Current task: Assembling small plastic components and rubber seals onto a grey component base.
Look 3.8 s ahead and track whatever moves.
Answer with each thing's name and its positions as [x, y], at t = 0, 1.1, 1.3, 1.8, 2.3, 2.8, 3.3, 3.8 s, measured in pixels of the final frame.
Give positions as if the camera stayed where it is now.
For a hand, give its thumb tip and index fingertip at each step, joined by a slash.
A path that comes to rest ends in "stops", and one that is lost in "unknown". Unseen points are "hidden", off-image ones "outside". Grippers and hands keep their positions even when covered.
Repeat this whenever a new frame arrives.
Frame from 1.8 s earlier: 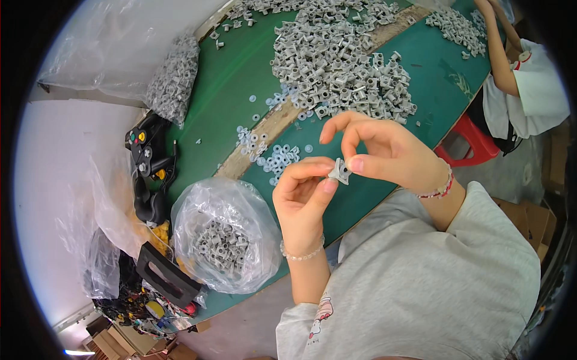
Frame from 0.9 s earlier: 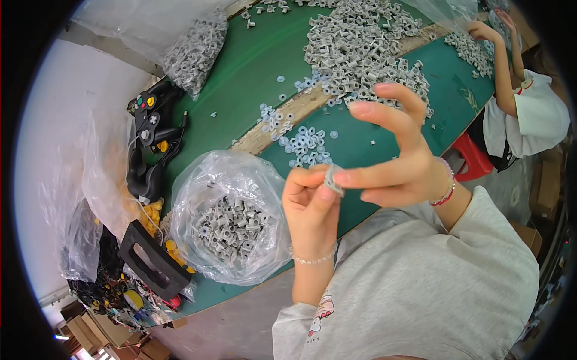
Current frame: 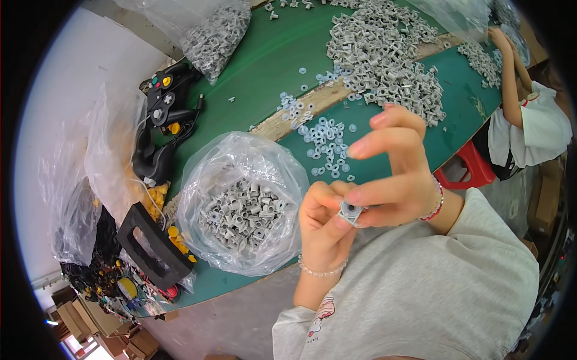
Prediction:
grey plastic base: [350, 211] [275, 244] hidden hidden hidden hidden hidden hidden
translucent rubber seal: [351, 210] [276, 243] hidden hidden hidden hidden hidden hidden
grey plastic base: hidden hidden hidden hidden [393, 122] [409, 130] [403, 136] [400, 154]
translucent rubber seal: hidden hidden hidden [358, 138] [410, 116] [417, 125] [407, 133] hidden
left hand: [345, 220]/[335, 207] [274, 254]/[257, 250] [239, 247]/[214, 242] [323, 195]/[319, 181] [395, 130]/[389, 118] [409, 141]/[399, 126] [397, 144]/[391, 134] [392, 157]/[392, 152]
right hand: [351, 210]/[360, 196] [356, 168]/[360, 150] [358, 150]/[363, 147] [368, 141]/[375, 141] [417, 120]/[422, 120] [423, 124]/[429, 123] [416, 136]/[420, 131] [408, 163]/[406, 146]

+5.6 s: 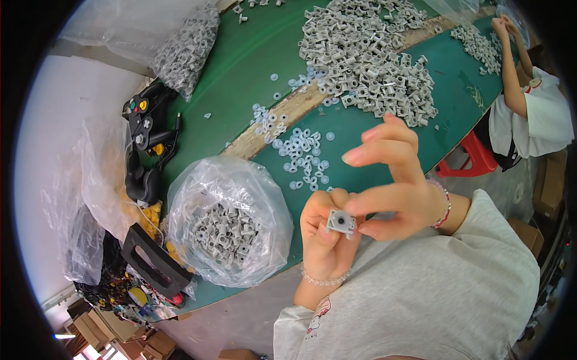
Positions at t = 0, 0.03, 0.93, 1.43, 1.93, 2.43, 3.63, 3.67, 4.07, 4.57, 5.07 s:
grey plastic base: hidden hidden hidden hidden hidden [366, 124] [347, 164] [349, 164] [356, 168] [362, 171] [338, 186]
translucent rubber seal: hidden hidden hidden [337, 159] [420, 104] [417, 111] [371, 150] [368, 155] [361, 167] [365, 171] [339, 189]
left hand: [323, 226]/[332, 220] [321, 226]/[330, 220] [210, 278]/[195, 270] [329, 220]/[337, 204] [377, 133]/[379, 116] [366, 132]/[366, 120] [357, 172]/[342, 155] [355, 171]/[341, 155] [354, 180]/[350, 159] [357, 181]/[357, 160] [330, 195]/[341, 175]
right hand: [353, 219]/[350, 215] [352, 221]/[349, 217] [334, 171]/[332, 165] [349, 159]/[351, 157] [422, 111]/[427, 107] [421, 112]/[422, 107] [375, 151]/[371, 147] [374, 153]/[370, 149] [364, 170]/[366, 162] [367, 172]/[353, 149] [342, 191]/[326, 171]

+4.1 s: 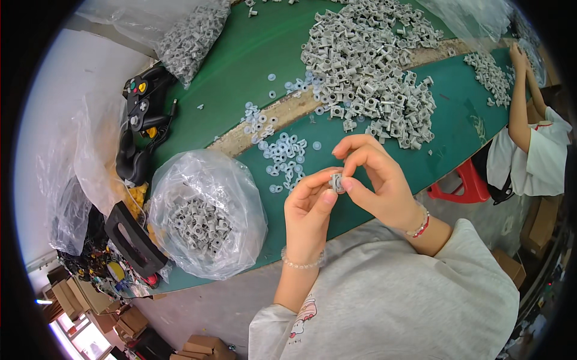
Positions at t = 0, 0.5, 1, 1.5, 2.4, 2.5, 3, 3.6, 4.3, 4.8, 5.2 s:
grey plastic base: [336, 183] [341, 187] [313, 199] [261, 233] hidden hidden hidden hidden hidden hidden hidden
translucent rubber seal: [341, 183] [344, 188] [314, 202] hidden hidden hidden hidden hidden hidden hidden hidden
left hand: [333, 194]/[333, 172] [334, 197]/[339, 175] [302, 208]/[319, 188] [245, 238]/[270, 217] [189, 246]/[180, 234] [189, 243]/[180, 229] [348, 132]/[355, 109] [415, 118]/[417, 83] [418, 122]/[422, 103] [415, 106]/[418, 95] [412, 95]/[420, 82]
right hand: [344, 186]/[347, 178] [346, 189]/[336, 164] [317, 204]/[303, 182] [274, 236]/[256, 214] [295, 178]/[290, 164] [296, 174]/[292, 164] [286, 175]/[282, 165] [310, 167]/[296, 160] [310, 137]/[295, 133] [321, 127]/[306, 127] [319, 120]/[302, 122]

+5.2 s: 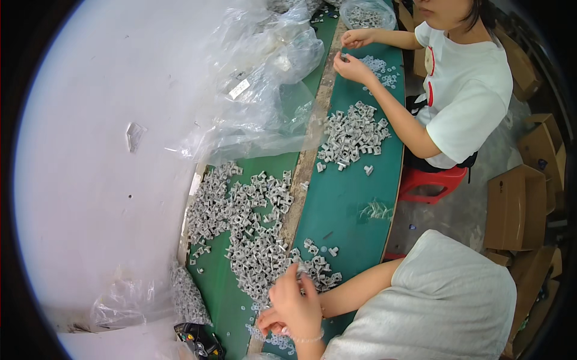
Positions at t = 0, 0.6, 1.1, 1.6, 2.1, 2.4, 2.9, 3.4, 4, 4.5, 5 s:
grey plastic base: hidden [264, 294] [269, 290] [271, 285] [271, 299] [270, 301] [276, 308] hidden hidden [279, 298] [279, 307]
translucent rubber seal: hidden hidden [272, 290] [272, 283] [272, 297] [271, 299] hidden hidden hidden [280, 299] hidden
left hand: [300, 279]/[296, 268] [266, 296]/[258, 289] [266, 295]/[264, 287] [271, 293]/[263, 286] [272, 300]/[266, 294] [273, 304]/[269, 296] [283, 310]/[277, 303] [267, 323]/[272, 316] [256, 312]/[268, 297] [268, 318]/[276, 272] [277, 314]/[275, 301]
right hand: [272, 330]/[268, 333] [267, 299]/[265, 306] [273, 289]/[269, 294] [273, 281]/[272, 286] [274, 297]/[272, 303] [274, 305]/[277, 309] [279, 310]/[287, 313] [276, 323]/[282, 324] [268, 305]/[272, 314] [289, 289]/[305, 302] [290, 300]/[281, 312]

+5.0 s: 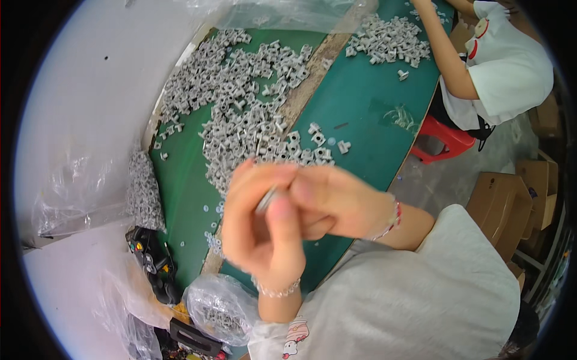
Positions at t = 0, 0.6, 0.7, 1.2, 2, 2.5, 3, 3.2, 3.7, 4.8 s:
grey plastic base: hidden hidden hidden hidden hidden hidden hidden [248, 263] [234, 283] [276, 231]
translucent rubber seal: hidden hidden hidden hidden hidden [319, 150] [254, 234] [251, 264] [262, 290] [279, 232]
left hand: [264, 210]/[263, 186] [206, 305]/[205, 304] [204, 304]/[203, 301] [291, 232]/[289, 215] [332, 156]/[329, 150] [297, 181]/[296, 168] [255, 249]/[247, 236] [249, 264]/[239, 257] [213, 289]/[217, 264] [250, 232]/[267, 225]
right hand: [290, 189]/[266, 212] [353, 94]/[331, 95] [367, 91]/[345, 89] [369, 91]/[354, 82] [347, 110]/[341, 102] [331, 150]/[327, 141] [262, 229]/[254, 230] [252, 260]/[244, 262] [270, 291]/[263, 281] [276, 234]/[256, 218]

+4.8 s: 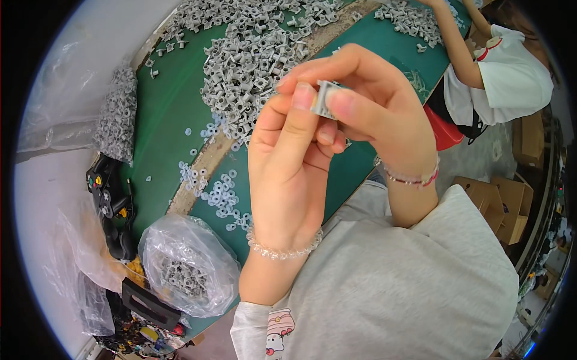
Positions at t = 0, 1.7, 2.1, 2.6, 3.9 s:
grey plastic base: [344, 143] [344, 143] [359, 114] [350, 132] [320, 190]
translucent rubber seal: hidden [399, 67] [395, 84] [374, 102] [331, 186]
left hand: [291, 93]/[316, 92] [347, 135]/[353, 119] [352, 121]/[356, 108] [347, 136]/[337, 120] [320, 191]/[309, 188]
right hand: [330, 99]/[298, 86] [405, 69]/[392, 65] [396, 86]/[391, 79] [382, 105]/[375, 96] [331, 182]/[317, 179]

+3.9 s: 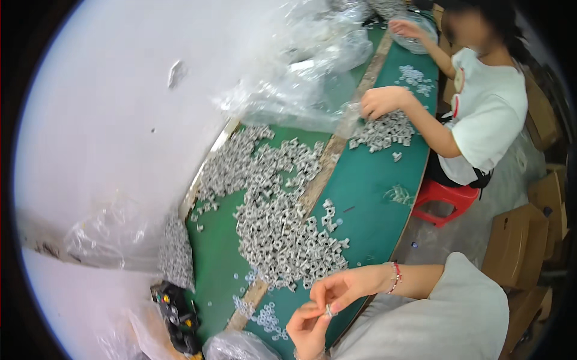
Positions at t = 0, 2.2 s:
grey plastic base: [327, 311] [282, 343]
translucent rubber seal: [330, 310] [285, 343]
left hand: [328, 312]/[319, 311] [288, 345]/[279, 340]
right hand: [328, 309]/[320, 307] [282, 348]/[276, 342]

